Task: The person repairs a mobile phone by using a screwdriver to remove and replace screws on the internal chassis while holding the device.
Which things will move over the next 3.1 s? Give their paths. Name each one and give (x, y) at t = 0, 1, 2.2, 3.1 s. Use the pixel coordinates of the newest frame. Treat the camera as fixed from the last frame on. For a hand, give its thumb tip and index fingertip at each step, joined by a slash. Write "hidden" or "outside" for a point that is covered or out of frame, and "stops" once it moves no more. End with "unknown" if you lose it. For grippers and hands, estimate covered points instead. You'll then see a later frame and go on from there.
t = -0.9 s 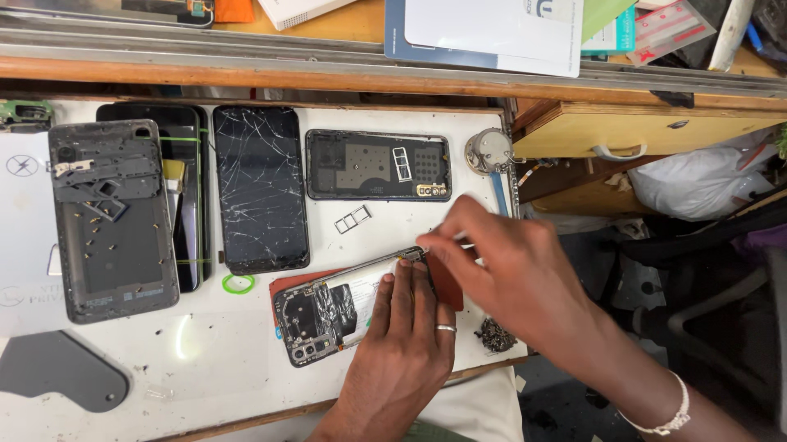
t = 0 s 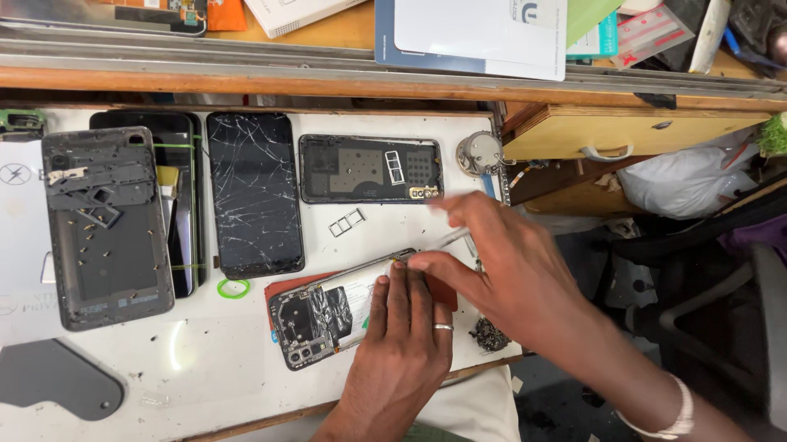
silver precision screwdriver with pink cap: (455, 236) (492, 231) (516, 355) (518, 366)
left hand: (428, 325)/(421, 292) (402, 310)/(411, 290) (384, 339)/(407, 335) (392, 350)/(399, 336)
right hand: (431, 250)/(459, 223) (470, 234)/(495, 222) (501, 350)/(560, 332) (496, 362)/(549, 332)

